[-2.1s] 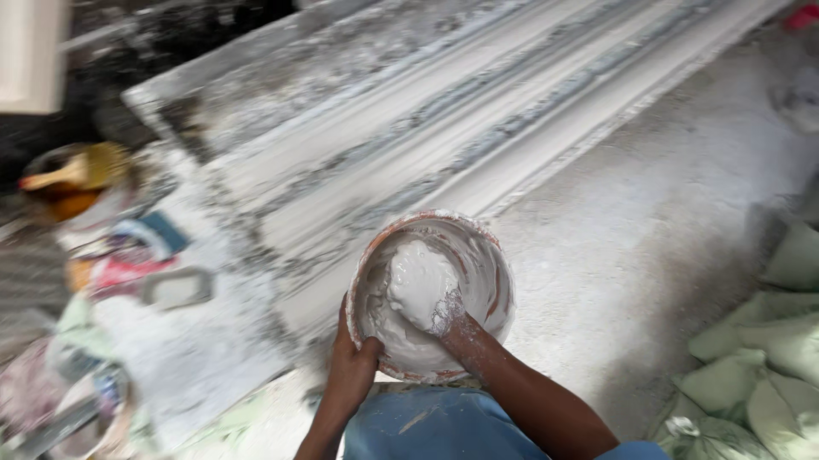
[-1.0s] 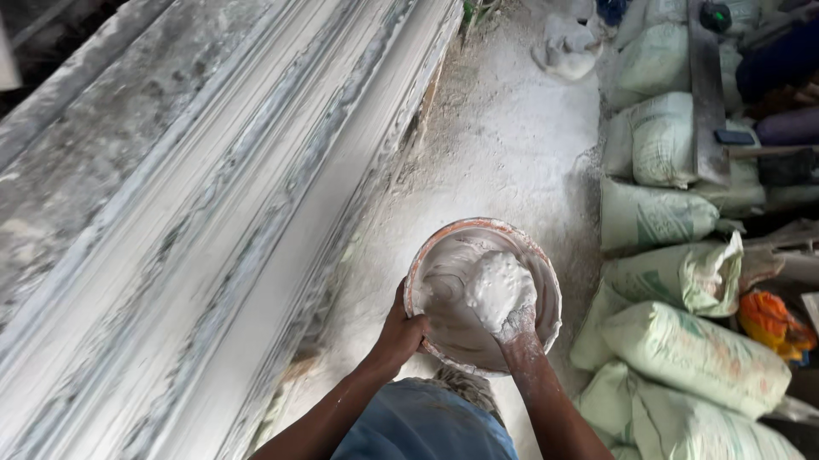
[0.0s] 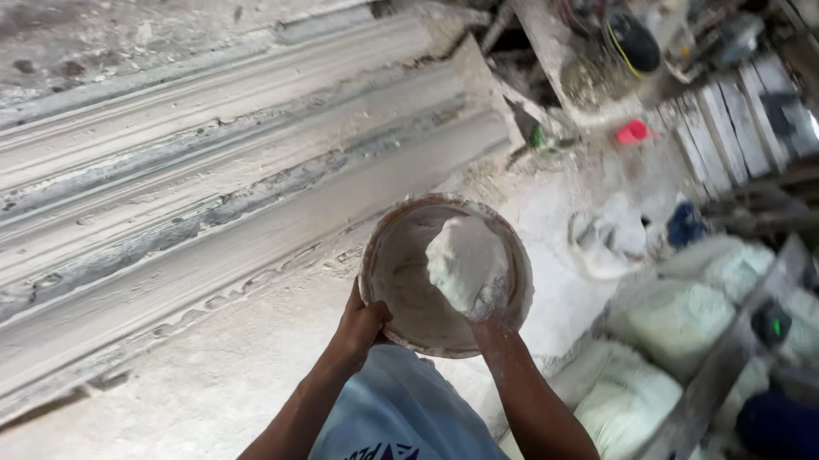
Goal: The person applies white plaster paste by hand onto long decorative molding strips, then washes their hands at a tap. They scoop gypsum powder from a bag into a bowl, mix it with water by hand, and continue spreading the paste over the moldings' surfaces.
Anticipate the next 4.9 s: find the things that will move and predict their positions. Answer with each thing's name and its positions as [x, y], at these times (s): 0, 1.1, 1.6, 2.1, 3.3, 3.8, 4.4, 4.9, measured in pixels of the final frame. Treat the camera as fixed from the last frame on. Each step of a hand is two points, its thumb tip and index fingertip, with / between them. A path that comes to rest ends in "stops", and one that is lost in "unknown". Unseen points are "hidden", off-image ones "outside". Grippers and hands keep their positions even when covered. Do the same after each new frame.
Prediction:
orange plaster mixing bowl: [445, 275] [351, 254] [320, 325] outside outside hidden hidden hidden
left hand: [386, 313]/[378, 268] [436, 292]/[400, 307] [403, 352]/[377, 369] outside outside unknown
right hand: [441, 244]/[450, 244] [387, 74]/[390, 81] [302, 103]/[303, 113] [95, 168]/[100, 178] outside outside outside outside

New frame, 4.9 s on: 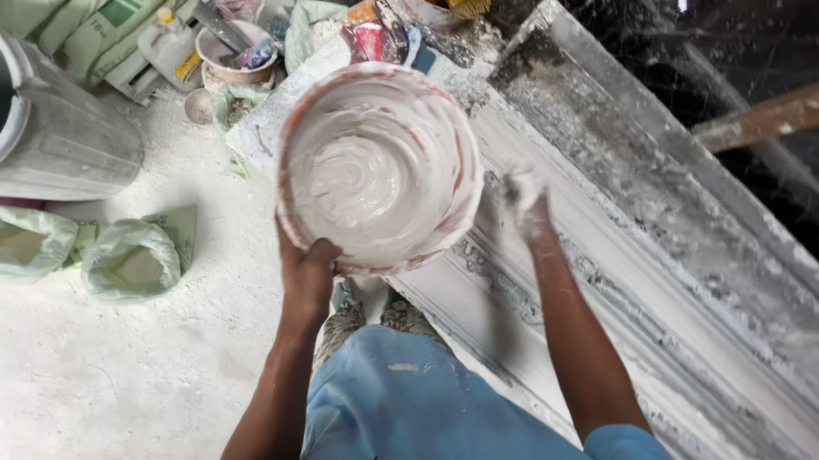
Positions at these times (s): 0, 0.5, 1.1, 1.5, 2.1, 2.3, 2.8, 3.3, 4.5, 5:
orange plaster mixing bowl: [379, 170] [502, 249] [518, 282] [547, 323] outside outside outside outside outside outside
left hand: [334, 249]/[297, 190] [425, 253]/[438, 195] [451, 263]/[487, 214] [487, 293]/[532, 255] outside outside outside outside outside outside
right hand: [514, 169]/[516, 169] [434, 211]/[438, 207] [478, 268]/[492, 267] [515, 282]/[520, 282] outside outside outside outside outside outside

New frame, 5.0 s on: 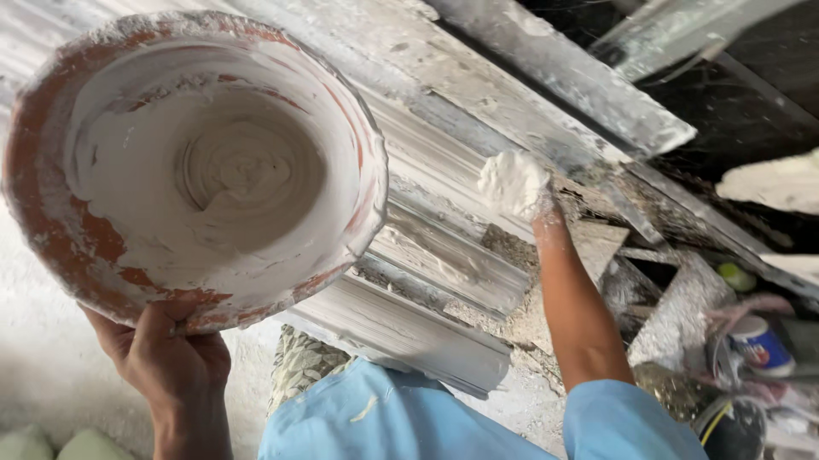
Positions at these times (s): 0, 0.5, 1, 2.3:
orange plaster mixing bowl: [196, 172] [40, 162] outside outside
left hand: [181, 303]/[97, 250] outside outside unknown
right hand: [472, 194]/[480, 199] [400, 87]/[388, 108] outside outside

